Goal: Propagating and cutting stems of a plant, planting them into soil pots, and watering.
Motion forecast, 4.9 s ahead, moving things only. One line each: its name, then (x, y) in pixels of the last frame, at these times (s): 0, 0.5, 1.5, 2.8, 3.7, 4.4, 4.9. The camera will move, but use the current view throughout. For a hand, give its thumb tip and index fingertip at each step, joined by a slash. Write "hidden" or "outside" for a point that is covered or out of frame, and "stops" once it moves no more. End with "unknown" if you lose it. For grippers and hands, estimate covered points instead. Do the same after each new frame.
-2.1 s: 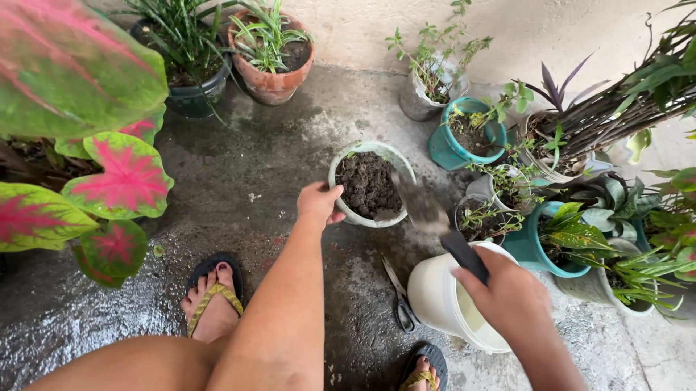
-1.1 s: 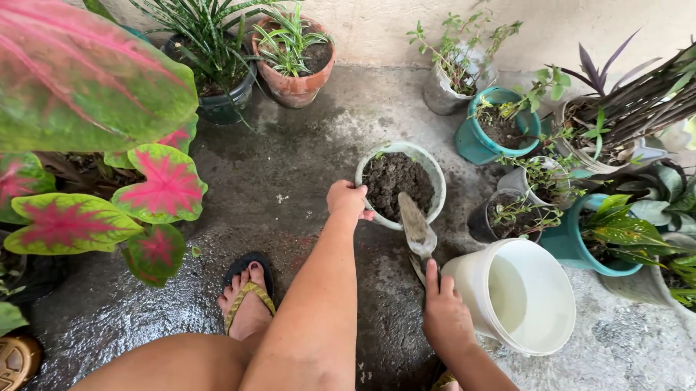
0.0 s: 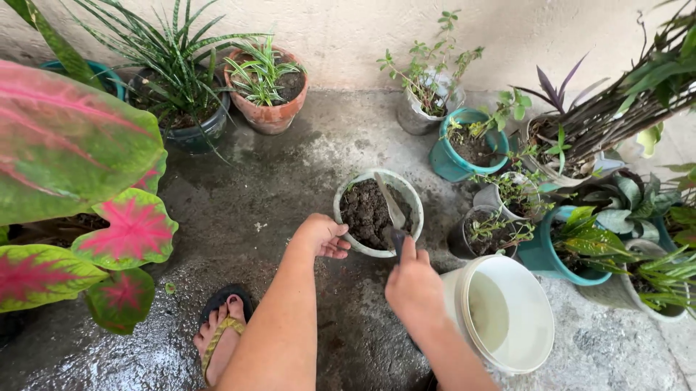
garden trowel with black handle: (396, 219) (384, 225) (329, 289) stops
pale green pot of soil: (377, 213) (377, 213) (372, 207) (365, 210) (334, 228) (293, 296) (282, 298)
white pot with leggy green plant: (428, 104) (428, 104) (428, 104) (421, 103) (398, 151) (378, 232) (369, 225)
left hand: (347, 227)/(346, 232) (336, 221)/(332, 215) (334, 216)/(328, 189) (320, 216)/(318, 213) (293, 238)/(290, 221) (256, 318)/(254, 299) (242, 322)/(237, 302)
right hand: (399, 264)/(411, 234) (383, 274)/(397, 242) (434, 166)/(433, 173) (392, 135)/(402, 128) (389, 191)/(387, 189) (383, 253)/(382, 245) (349, 249)/(355, 243)

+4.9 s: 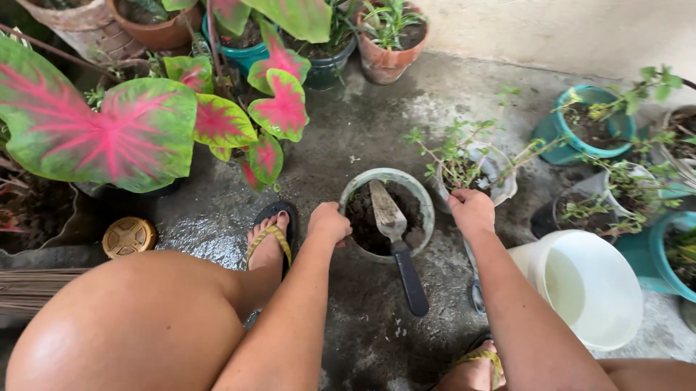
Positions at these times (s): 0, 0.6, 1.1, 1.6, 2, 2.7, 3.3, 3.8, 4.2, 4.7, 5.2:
left hand: (345, 229)/(342, 213) (352, 232)/(351, 227) (352, 231)/(352, 225) (352, 229)/(350, 217) (353, 228)/(351, 223) (352, 184)/(350, 162) (397, 161)/(402, 146) (411, 125)/(409, 103) (394, 132)/(396, 111) (472, 198)/(482, 189) (482, 266)/(478, 262)
right hand: (447, 198)/(452, 195) (449, 193)/(455, 196) (458, 203)/(461, 202) (462, 207)/(465, 207) (455, 215)/(466, 211) (480, 227)/(483, 225) (494, 224)/(497, 209) (488, 269)/(490, 263) (484, 283)/(487, 279) (554, 256)/(555, 272) (562, 277)/(560, 279)

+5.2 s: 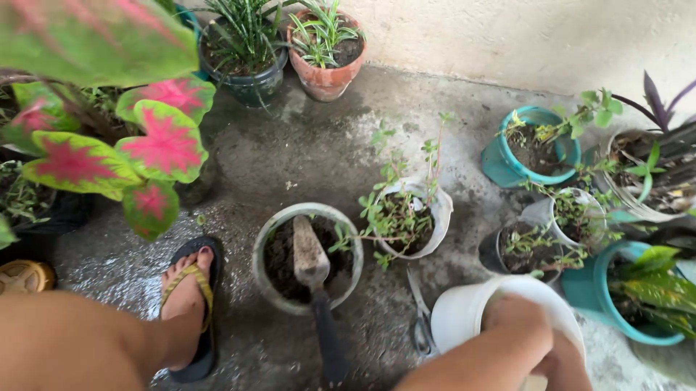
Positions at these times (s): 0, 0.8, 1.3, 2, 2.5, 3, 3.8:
scissors with dark handles: (421, 315) (421, 315) (421, 315) (425, 310) (432, 291) (420, 312) (401, 317)
left hand: (430, 306)/(427, 299) (498, 292)/(488, 287) (462, 188)/(463, 188) (415, 169)/(435, 164) (400, 179)/(414, 167) (402, 182)/(416, 173) (428, 186)/(443, 174)
right hand: (517, 309)/(515, 311) (551, 310)/(549, 310) (476, 179)/(479, 176) (432, 331)/(434, 336) (426, 335)/(439, 328) (412, 334)/(420, 336) (568, 326)/(591, 330)

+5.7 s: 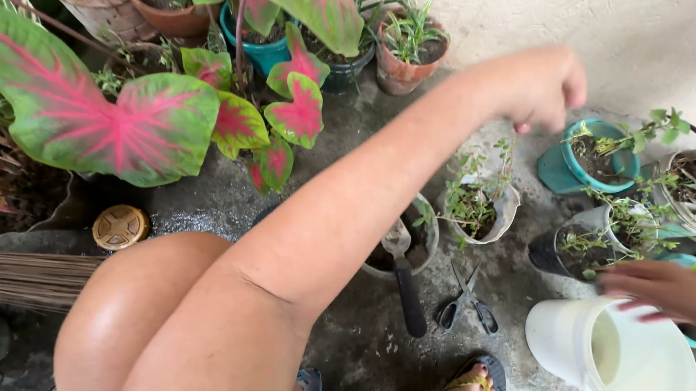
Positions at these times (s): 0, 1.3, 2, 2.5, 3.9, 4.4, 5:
scissors with dark handles: (465, 300) (464, 306) (603, 256) (571, 237) (563, 226) (555, 221) (568, 254)
bunch of leafy stem cuttings: hidden hidden hidden hidden (541, 175) (539, 173) (500, 140)
left hand: (547, 130)/(576, 116) (513, 119)/(528, 104) (477, 162)/(462, 159) (507, 167)/(504, 162) (533, 180)/(531, 173) (530, 178)/(533, 171) (484, 152)/(479, 159)

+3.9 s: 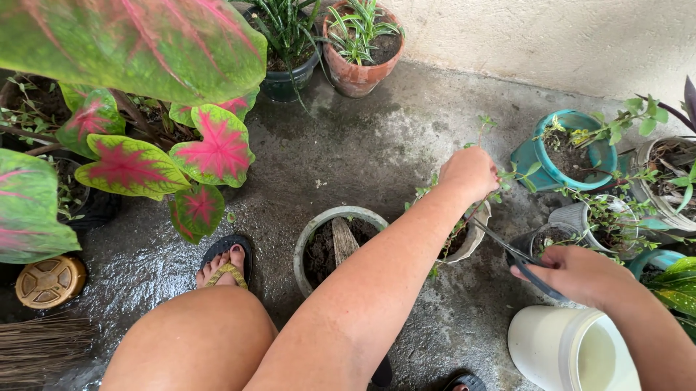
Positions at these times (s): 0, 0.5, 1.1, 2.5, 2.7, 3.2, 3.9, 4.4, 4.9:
scissors with dark handles: (515, 256) (504, 250) (515, 326) (452, 310) (454, 305) (554, 296) (530, 261) (577, 224) (565, 195)
bunch of leafy stem cuttings: (502, 180) (500, 179) (453, 150) (420, 221) (422, 220) (476, 111) (456, 127) (474, 156) (499, 166)
left hand: (494, 186)/(492, 178) (491, 185)/(494, 176) (437, 164)/(434, 171) (401, 234)/(409, 231) (403, 241)/(410, 235) (470, 146)/(477, 134) (456, 145)/(453, 144) (482, 174)/(460, 160) (493, 192)/(478, 180)
right hand: (516, 274)/(550, 284) (512, 266)/(543, 271) (529, 304)/(555, 294) (487, 290)/(505, 273) (489, 288)/(505, 273) (558, 267)/(595, 274) (525, 258)/(557, 268) (536, 248)/(549, 256) (516, 244)/(539, 241)

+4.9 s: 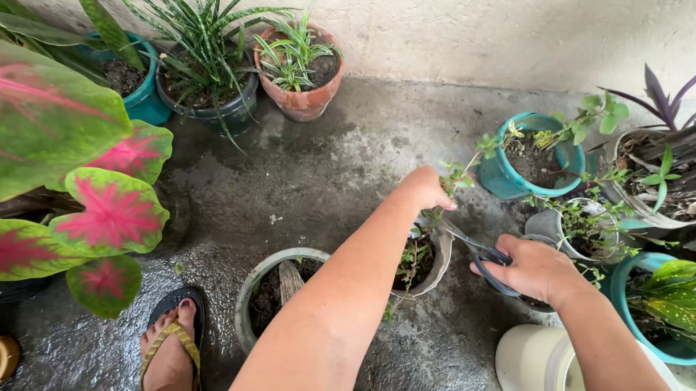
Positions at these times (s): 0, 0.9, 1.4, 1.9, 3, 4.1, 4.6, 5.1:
scissors with dark handles: (478, 251) (476, 282) (466, 335) hidden hidden outside stops
bunch of leafy stem cuttings: (455, 180) (432, 126) (324, 230) (292, 230) (322, 207) (366, 266) (317, 268) (338, 258)
left hand: (452, 209)/(437, 197) (446, 190)/(436, 177) (359, 293)/(355, 269) (321, 290)/(326, 270) (300, 261)/(304, 265) (295, 287)/(310, 286) (286, 286)/(300, 315) (306, 270)/(306, 298)
right hand: (475, 269)/(502, 261) (469, 303)/(483, 307) (463, 353)/(484, 349) unknown

